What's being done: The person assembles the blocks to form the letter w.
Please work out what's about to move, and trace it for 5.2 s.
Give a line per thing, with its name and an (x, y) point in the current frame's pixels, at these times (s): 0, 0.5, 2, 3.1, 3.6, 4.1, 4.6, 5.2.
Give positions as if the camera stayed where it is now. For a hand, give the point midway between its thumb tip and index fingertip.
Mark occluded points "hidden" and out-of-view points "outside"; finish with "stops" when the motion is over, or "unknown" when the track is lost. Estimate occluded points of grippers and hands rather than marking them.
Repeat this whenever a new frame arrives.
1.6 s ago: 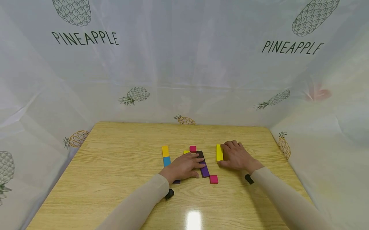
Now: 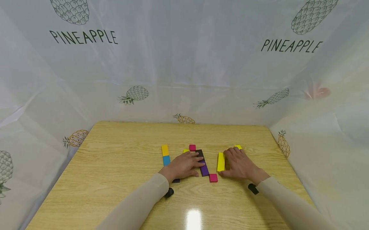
right hand: (224, 166) (224, 168) (223, 168) (231, 158) (246, 162) (239, 164) (239, 157) (237, 154)

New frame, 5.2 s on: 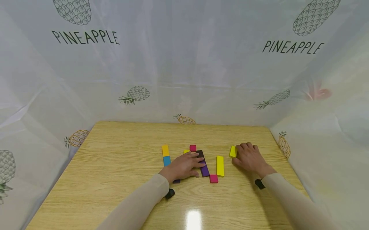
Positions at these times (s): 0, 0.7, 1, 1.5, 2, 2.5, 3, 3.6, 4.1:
short yellow block: (233, 151) (230, 150) (226, 148) (220, 147) (219, 147) (219, 148) (219, 149) hidden hidden
right hand: (238, 155) (235, 154) (230, 151) (224, 149) stops

